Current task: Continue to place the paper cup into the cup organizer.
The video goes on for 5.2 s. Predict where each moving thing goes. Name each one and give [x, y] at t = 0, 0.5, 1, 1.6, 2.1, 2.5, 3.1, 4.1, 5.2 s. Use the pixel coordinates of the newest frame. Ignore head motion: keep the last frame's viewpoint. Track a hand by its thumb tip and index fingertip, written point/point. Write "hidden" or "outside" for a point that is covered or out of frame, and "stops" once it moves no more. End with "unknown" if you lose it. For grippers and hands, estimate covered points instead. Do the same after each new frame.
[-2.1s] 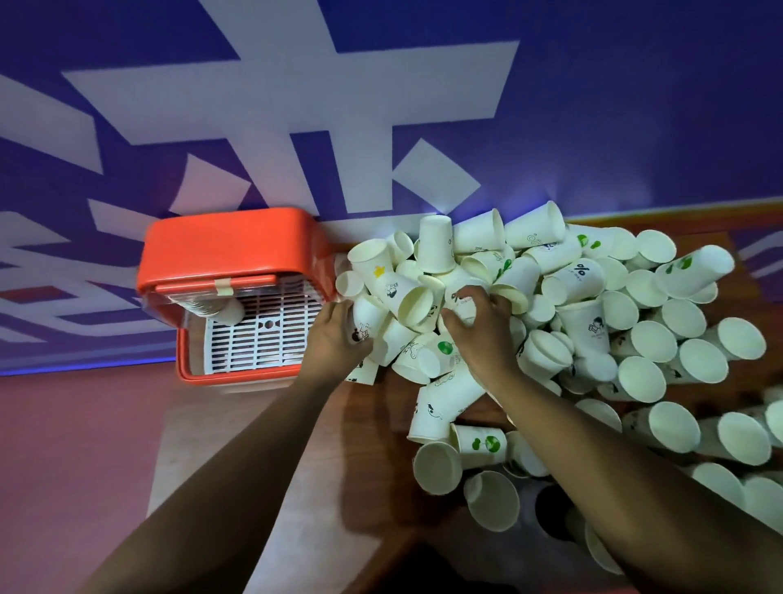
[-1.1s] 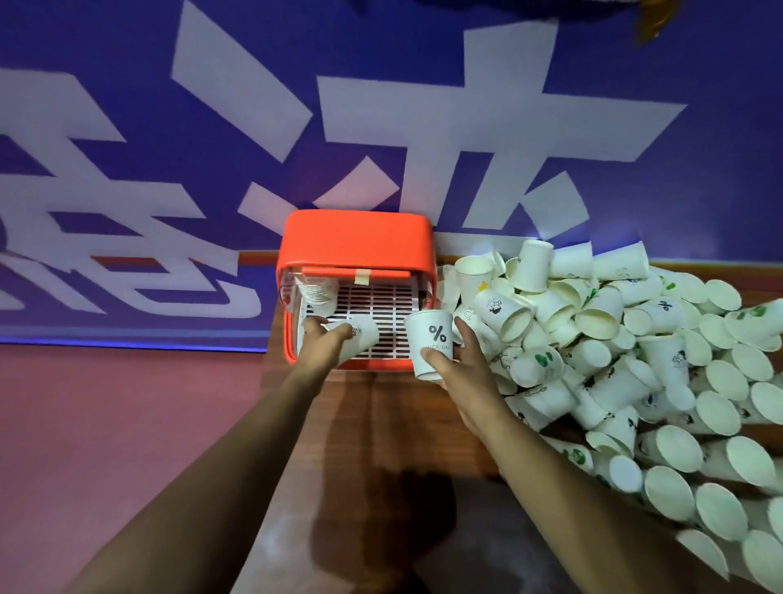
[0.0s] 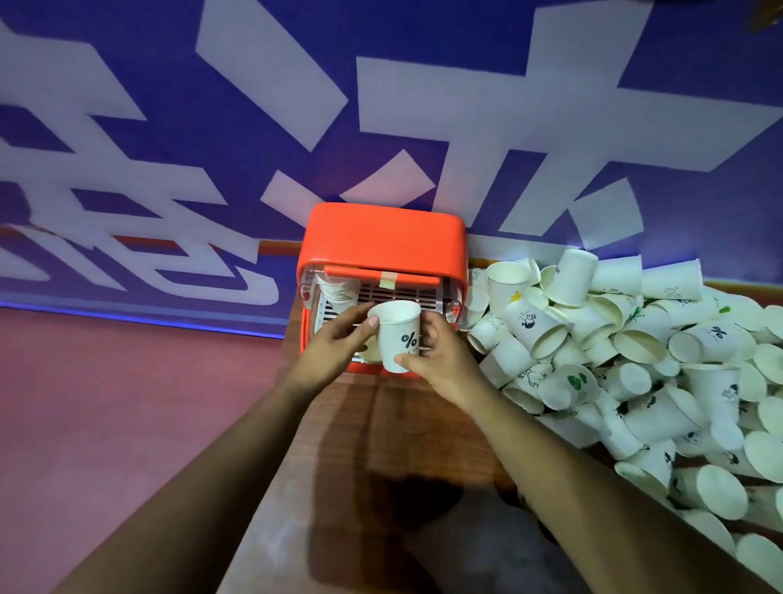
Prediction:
paper cup with percent sign: [398, 334] [373, 323] [366, 335] [364, 336] [364, 336] [364, 336] hidden hidden hidden
paper cup with black drawing: [535, 328] [535, 328] [535, 328] [535, 328] [542, 344] [541, 328] [380, 341] [377, 336] hidden
paper cup with green leaf print: [568, 386] [568, 386] [568, 386] [565, 388] [564, 390] [571, 377] [510, 390] [437, 343] [374, 334]
left hand: [377, 317]/[384, 306] [359, 334]/[358, 307] [355, 347]/[353, 314] [460, 369]/[465, 351] [511, 347]/[542, 311] [539, 355]/[532, 309] [401, 364]/[371, 318] [388, 364]/[356, 312] [352, 334]/[359, 323]
right hand: [392, 361]/[409, 320] [368, 342]/[382, 312] [374, 341]/[384, 316] [524, 364]/[523, 357] [580, 408]/[580, 360] [568, 400]/[582, 368] [511, 386]/[503, 376] [439, 352]/[456, 334] [370, 360]/[388, 315]

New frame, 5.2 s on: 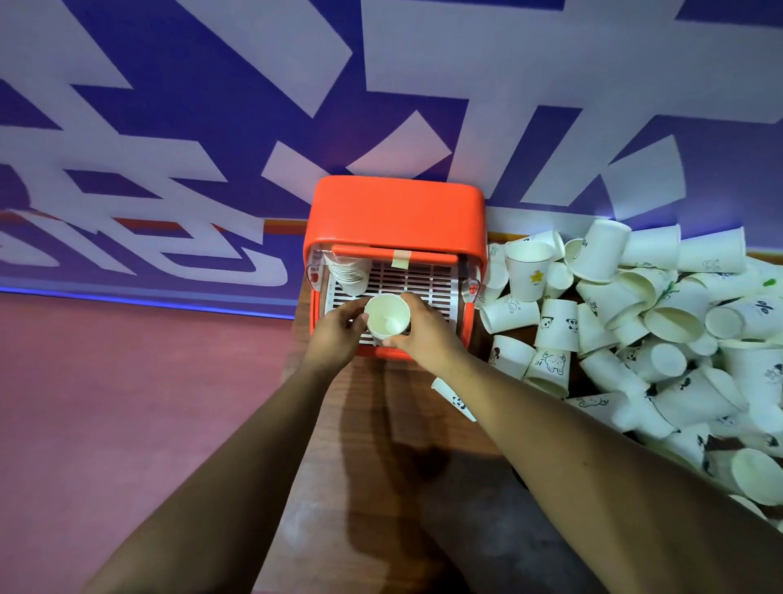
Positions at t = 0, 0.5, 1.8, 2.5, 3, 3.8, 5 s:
paper cup with panda face: [454, 399] [454, 399] [368, 377] [380, 319] [372, 332] hidden hidden
white paper cup with small print: [510, 356] [507, 363] [485, 395] [472, 338] [396, 307] [385, 318] [385, 318]
white paper cup: [568, 488] [568, 488] [568, 488] [568, 488] hidden hidden [565, 471]
left hand: [364, 317]/[371, 305] [414, 392]/[412, 392] [373, 372]/[357, 347] [395, 337]/[368, 297] [347, 308]/[349, 290] [366, 329]/[361, 309] [562, 504]/[564, 456]
right hand: [383, 344]/[401, 296] [496, 390]/[505, 371] [478, 385]/[503, 369] [463, 346]/[490, 321] [385, 336]/[408, 286] [406, 348]/[420, 303] [579, 512]/[592, 454]

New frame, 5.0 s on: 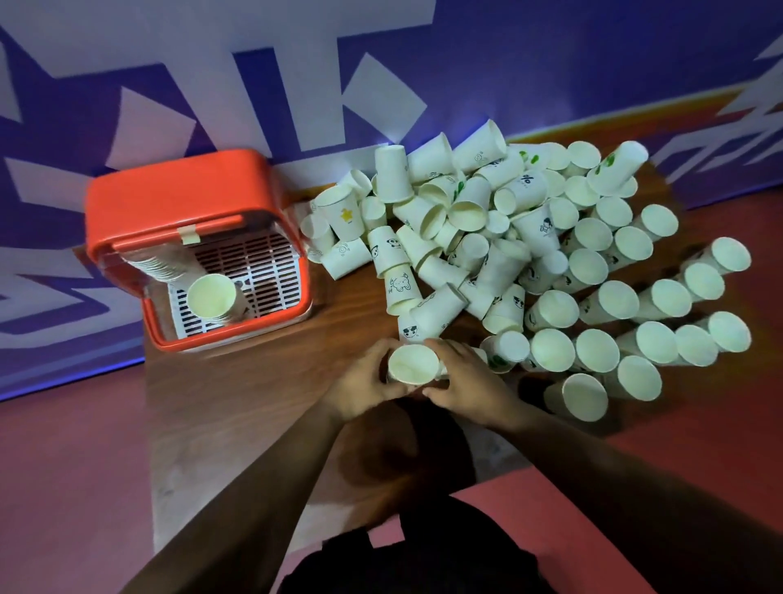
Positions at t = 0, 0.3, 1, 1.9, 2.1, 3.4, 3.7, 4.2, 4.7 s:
white paper cup: [414, 365] [388, 363] [252, 315] [201, 299] [202, 307] hidden hidden hidden hidden
white paper cup with black marks: hidden [473, 390] [381, 327] [230, 267] [208, 277] [205, 296] stops
paper cup with small panda print: [414, 328] [414, 328] [414, 328] [414, 328] [414, 328] [414, 328] [414, 328] [424, 343] [324, 319]
paper cup with green logo: hidden [454, 367] [454, 367] [454, 367] [454, 367] [454, 367] [455, 363] [443, 378] [409, 332]
left hand: [411, 391]/[405, 353] [396, 381]/[382, 341] [265, 321]/[249, 294] [225, 318]/[191, 280] [212, 327]/[188, 294] [237, 338]/[237, 335] [374, 348]/[369, 348] [435, 355]/[402, 346] [335, 330]/[295, 313]
right hand: [423, 390]/[424, 342] [451, 407]/[480, 356] [370, 336]/[395, 293] [220, 283]/[240, 233] [199, 296]/[213, 243] [390, 348]/[403, 318] [460, 386]/[470, 351] [455, 397]/[456, 364] [404, 350]/[415, 303]

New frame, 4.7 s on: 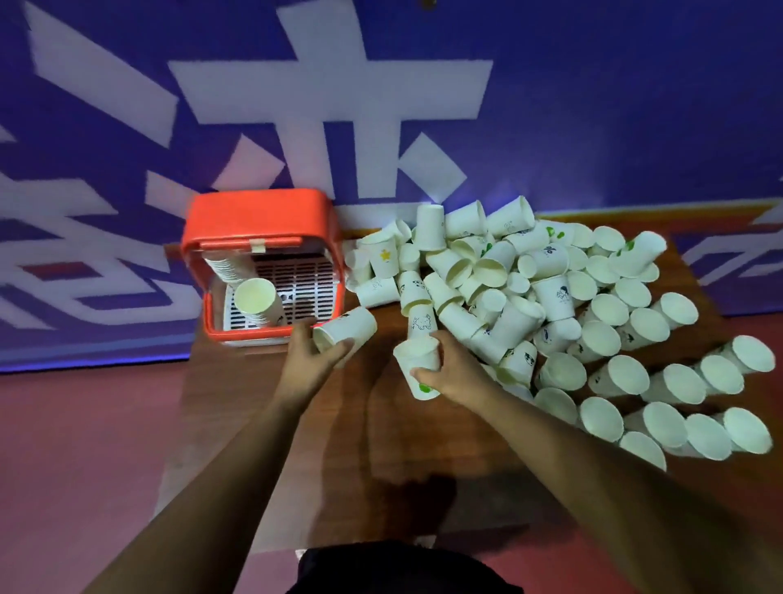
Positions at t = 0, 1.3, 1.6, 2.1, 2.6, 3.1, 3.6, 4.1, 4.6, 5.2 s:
paper cup with small panda print: [346, 332] [241, 296] hidden hidden hidden hidden hidden hidden hidden hidden
paper cup with green logo: [420, 365] [269, 275] [245, 285] [253, 298] [251, 296] [251, 296] [251, 296] [251, 296] [251, 296] hidden
paper cup with animal outline: [421, 321] [421, 321] [421, 321] [421, 321] [421, 323] [422, 325] [412, 333] [319, 312] [205, 274] [237, 296]
paper cup with line drawing: hidden hidden hidden hidden hidden [459, 377] [446, 377] [397, 312] [316, 292] [267, 276]
left hand: [353, 341]/[324, 322] [232, 294]/[230, 276] [216, 278]/[229, 271] [234, 302]/[231, 282] [273, 315]/[277, 313] [418, 320]/[398, 326] [421, 338]/[395, 331] [316, 312]/[294, 310] [228, 276]/[199, 260] [217, 276]/[222, 271]
right hand: [409, 371]/[427, 334] [261, 286]/[270, 258] [235, 299]/[247, 265] [253, 309]/[271, 274] [364, 327]/[376, 302] [456, 391]/[462, 354] [464, 391]/[459, 354] [386, 324]/[408, 294] [290, 291]/[314, 254] [232, 278]/[252, 243]

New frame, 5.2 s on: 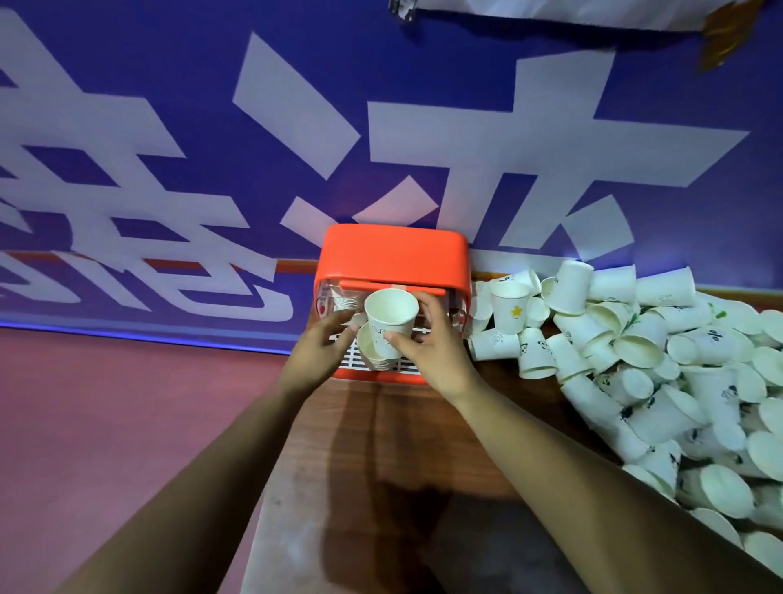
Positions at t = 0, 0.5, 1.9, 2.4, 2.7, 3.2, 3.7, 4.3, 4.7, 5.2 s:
paper cup with line drawing: [391, 318] [374, 335] hidden hidden hidden hidden hidden hidden hidden hidden
stack of nested paper cups: hidden hidden [417, 325] [415, 331] [411, 332] [379, 336] [385, 347] stops
paper cup with faint gray print: [494, 345] [494, 345] [494, 345] [494, 345] [494, 345] [494, 345] [494, 345] [496, 377] [501, 382] [370, 330]
paper cup with panda print: [535, 353] [535, 353] [532, 347] [519, 357] [515, 364] [517, 369] [542, 380] [558, 383] [568, 393] [493, 357]
left hand: [360, 325]/[357, 313] [364, 340]/[362, 322] [422, 359]/[394, 320] [413, 363]/[395, 324] [400, 368]/[390, 328] [390, 364]/[369, 324] [410, 409]/[402, 393] [489, 379]/[505, 351] [509, 407]/[503, 354] [393, 360]/[364, 308]
right hand: [384, 337]/[406, 298] [378, 354]/[390, 317] [531, 365]/[546, 349] [516, 370]/[533, 351] [508, 377]/[526, 358] [507, 381]/[528, 363] [536, 392]/[569, 381] [560, 404]/[587, 385] [576, 404]/[592, 382] [501, 368]/[526, 340]

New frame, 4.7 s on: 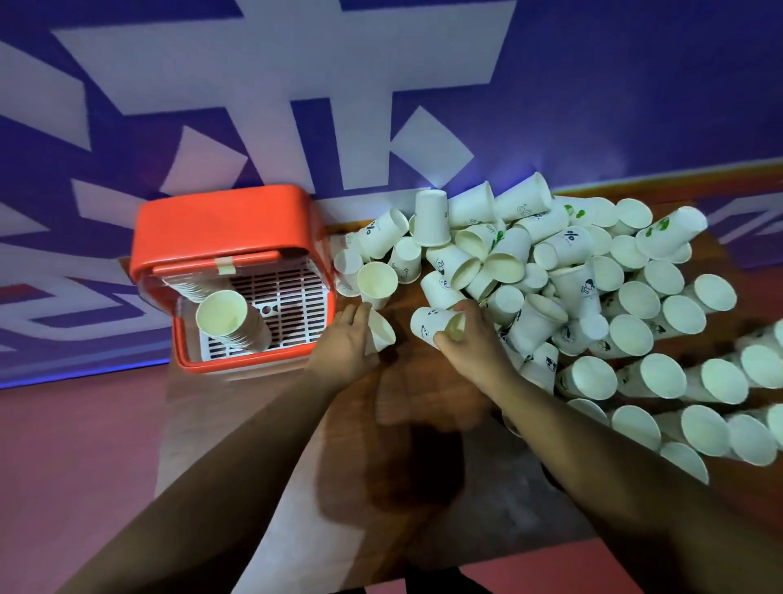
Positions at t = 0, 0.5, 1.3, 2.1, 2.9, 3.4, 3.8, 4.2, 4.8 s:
stack of nested paper cups: [232, 321] [232, 321] [232, 321] [232, 321] [232, 321] [250, 305] [251, 288] stops
paper cup with faint gray print: [377, 332] [202, 309] [254, 317] hidden hidden hidden hidden hidden hidden
paper cup with panda print: [437, 326] [334, 312] [274, 311] [230, 318] [232, 314] hidden hidden hidden hidden
left hand: [383, 355]/[370, 303] [209, 342]/[160, 292] [241, 351]/[221, 296] [204, 325]/[225, 315] [217, 354]/[217, 330] [244, 323]/[237, 306] [244, 300]/[240, 285] [250, 319]/[248, 309] [365, 307]/[361, 292]
right hand: [439, 335]/[455, 309] [335, 320]/[361, 284] [270, 318]/[294, 272] [210, 336]/[241, 287] [279, 342]/[294, 310] [265, 324]/[275, 299] [260, 291]/[272, 282] [283, 303]/[288, 290] [389, 284]/[392, 280]

